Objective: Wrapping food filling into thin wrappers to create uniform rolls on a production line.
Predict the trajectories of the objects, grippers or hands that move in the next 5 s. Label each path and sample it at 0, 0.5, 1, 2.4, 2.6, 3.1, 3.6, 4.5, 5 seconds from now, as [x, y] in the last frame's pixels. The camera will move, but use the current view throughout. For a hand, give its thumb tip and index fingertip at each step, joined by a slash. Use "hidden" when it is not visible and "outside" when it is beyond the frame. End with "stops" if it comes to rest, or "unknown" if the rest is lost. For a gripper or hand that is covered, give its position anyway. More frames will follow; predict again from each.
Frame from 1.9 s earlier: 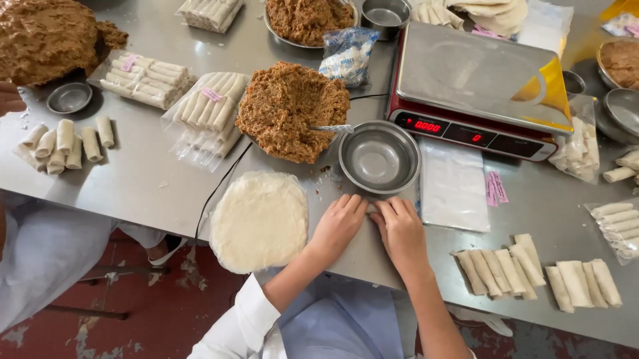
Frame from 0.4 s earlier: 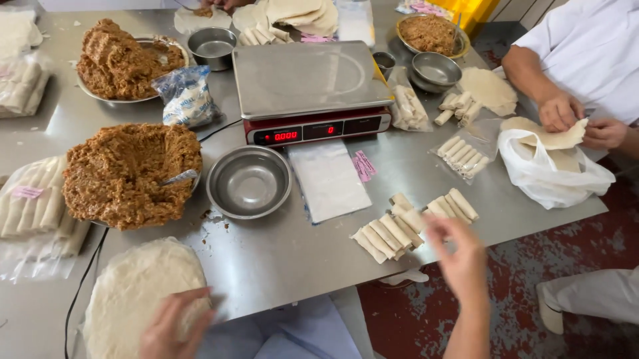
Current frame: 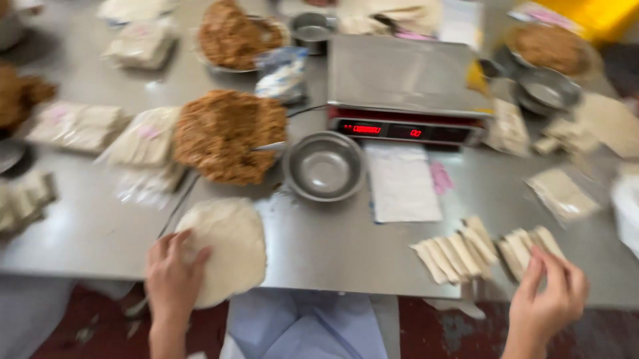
thick stack of round wrappers: [222, 249] [222, 249] [222, 249] [207, 257] [200, 265] [203, 255] [200, 258] [212, 254] [214, 276]
left hand: [206, 249]/[189, 232] [201, 233]/[196, 236] [122, 278]/[134, 271] [165, 286]/[167, 295] [153, 289]/[163, 284] [164, 282]/[166, 290] [144, 279]/[150, 289] [166, 278]/[146, 257] [179, 286]/[184, 272]
right hand: [539, 254]/[537, 248] [308, 272]/[300, 268] [199, 324]/[186, 299] [192, 268]/[190, 280] [185, 270]/[190, 287] [182, 273]/[197, 281] [202, 256]/[189, 253] [238, 245]/[245, 229] [218, 255]/[222, 258]

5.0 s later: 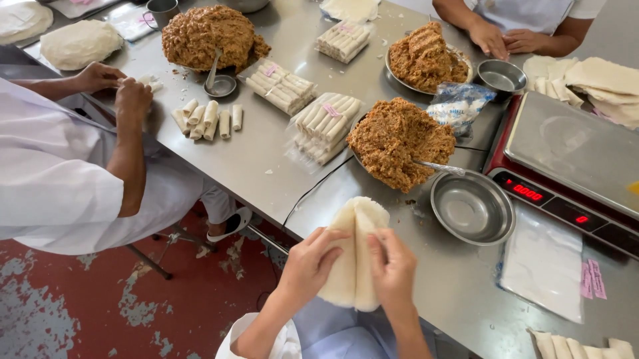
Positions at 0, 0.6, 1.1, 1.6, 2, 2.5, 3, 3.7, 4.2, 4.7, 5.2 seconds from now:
thick stack of round wrappers: [353, 253] [348, 232] stops
thin bunch of round wrappers: hidden [542, 319] [439, 290] [439, 278] [423, 283] [426, 281] [422, 279] [424, 278] [422, 278] [420, 283] [435, 271]
left hand: [338, 247]/[346, 238] [318, 223]/[323, 220] [395, 267]/[408, 252] [397, 279]/[398, 256] [392, 288]/[382, 276] [392, 295]/[390, 284] [384, 284]/[382, 285] [399, 299]/[387, 286] [382, 283]/[381, 285] [402, 275]/[396, 245] [345, 238]/[339, 228]
right hand: [371, 238]/[369, 242] [572, 314]/[572, 317] [473, 290]/[483, 275] [415, 312]/[419, 301] [394, 292]/[389, 292] [395, 286]/[395, 295] [397, 285]/[398, 297] [399, 286]/[398, 298] [404, 286]/[408, 300] [421, 287]/[419, 291] [469, 302]/[460, 288]

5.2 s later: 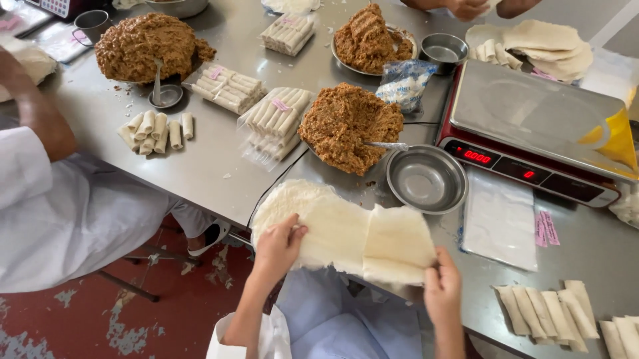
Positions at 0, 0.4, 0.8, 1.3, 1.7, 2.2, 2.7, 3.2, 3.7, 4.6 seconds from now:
thin bunch of round wrappers: [396, 245] [500, 301] [397, 240] [392, 242] [381, 248] [380, 249] [379, 249] [377, 249] [376, 250] [371, 259]
left hand: [305, 228]/[301, 219] [268, 214]/[263, 211] [363, 270]/[363, 252] [353, 257]/[358, 247] [349, 256]/[352, 246] [359, 270]/[358, 249] [350, 262]/[349, 247] [343, 258]/[346, 247] [336, 257]/[339, 243] [342, 237]/[346, 231]
right hand: [430, 270]/[420, 258] [538, 317]/[545, 285] [373, 258]/[370, 249] [365, 266]/[364, 251] [358, 266]/[357, 257] [365, 258]/[367, 265] [351, 270]/[360, 267] [360, 264]/[364, 264] [371, 259]/[359, 262] [378, 252]/[373, 253]

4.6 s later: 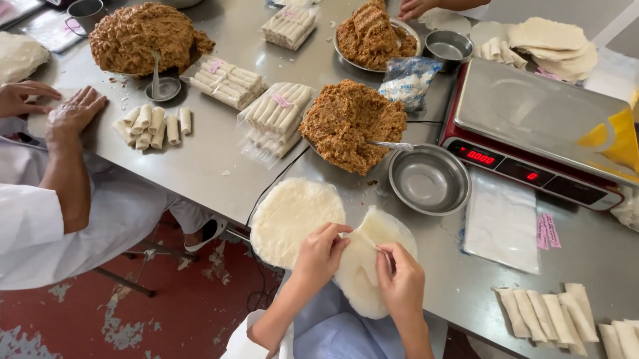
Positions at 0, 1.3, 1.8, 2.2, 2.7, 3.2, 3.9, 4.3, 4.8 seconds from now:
thin bunch of round wrappers: [374, 261] [376, 273] [380, 265] [352, 241] [315, 227] [314, 227] [305, 224] [305, 223] [310, 230]
single thin round wrapper: hidden hidden hidden [422, 261] [515, 288] [385, 279] stops
left hand: [345, 238]/[349, 232] [342, 244]/[344, 245] [377, 236]/[366, 242] [324, 217]/[318, 226] [265, 209]/[282, 207] [277, 241]/[282, 216] [298, 252]/[286, 220] [294, 239]/[286, 216] [288, 237]/[283, 215]
right hand: [382, 254]/[376, 255] [405, 246]/[404, 244] [399, 254]/[406, 235] [446, 245]/[445, 254] [528, 263]/[523, 260] [335, 258]/[336, 240] [296, 236]/[300, 234] [287, 239]/[298, 230] [308, 237]/[320, 248]

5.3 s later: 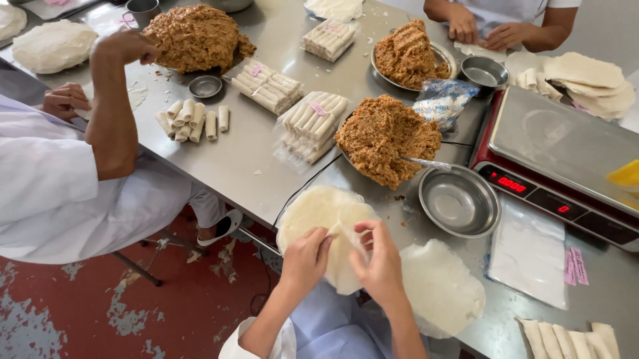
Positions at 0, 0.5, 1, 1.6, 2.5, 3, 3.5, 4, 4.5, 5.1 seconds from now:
thin bunch of round wrappers: [344, 247] [351, 249] [352, 254] [353, 244] [356, 233] [352, 243] [363, 247] [362, 242] [359, 248] [357, 252]
left hand: [327, 238]/[322, 248] [343, 242]/[334, 221] [346, 226]/[343, 229] [329, 218]/[325, 220] [336, 243]/[339, 223] [340, 247]/[341, 231] [330, 250]/[333, 227] [314, 238]/[324, 221] [335, 247]/[328, 235] [330, 246]/[327, 239]
right hand: [355, 251]/[356, 229] [380, 248]/[359, 231] [372, 233]/[371, 227] [505, 274]/[501, 273] [330, 256]/[345, 239] [354, 239]/[354, 227] [396, 225]/[395, 210] [330, 240]/[333, 236] [332, 250]/[342, 243] [340, 246]/[341, 246]

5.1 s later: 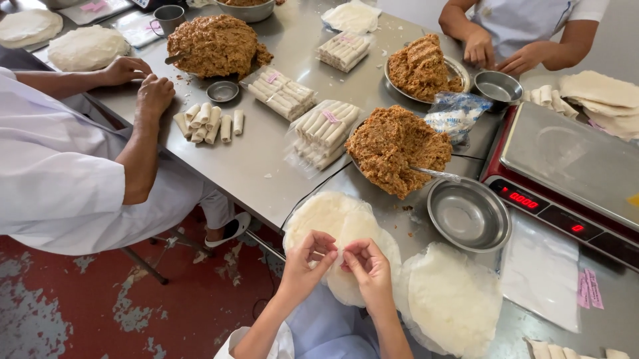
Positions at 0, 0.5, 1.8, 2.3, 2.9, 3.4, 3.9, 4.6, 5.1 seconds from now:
thin bunch of round wrappers: [363, 259] [364, 260] [358, 258] [358, 259] [364, 262] [353, 253] outside outside [437, 298]
single thin round wrapper: [453, 297] [453, 297] [453, 297] [453, 297] [453, 297] [453, 297] [453, 297] [396, 252] [337, 233]
single thin round wrapper: hidden hidden hidden hidden hidden [454, 295] [465, 292] [395, 252] [328, 226]
left hand: [336, 252]/[334, 245] [336, 254]/[332, 244] [332, 250]/[333, 255] [333, 249]/[338, 246] [359, 241]/[352, 233] [328, 224]/[333, 235] [451, 280]/[446, 260] [381, 234]/[379, 218] [419, 275]/[424, 259]
right hand: [346, 253]/[347, 253] [341, 255]/[346, 253] [360, 253]/[352, 247] [377, 252]/[371, 248] [382, 246]/[378, 255] [512, 279]/[500, 286] outside/[592, 358] [512, 350]/[505, 341] [460, 276]/[455, 274]

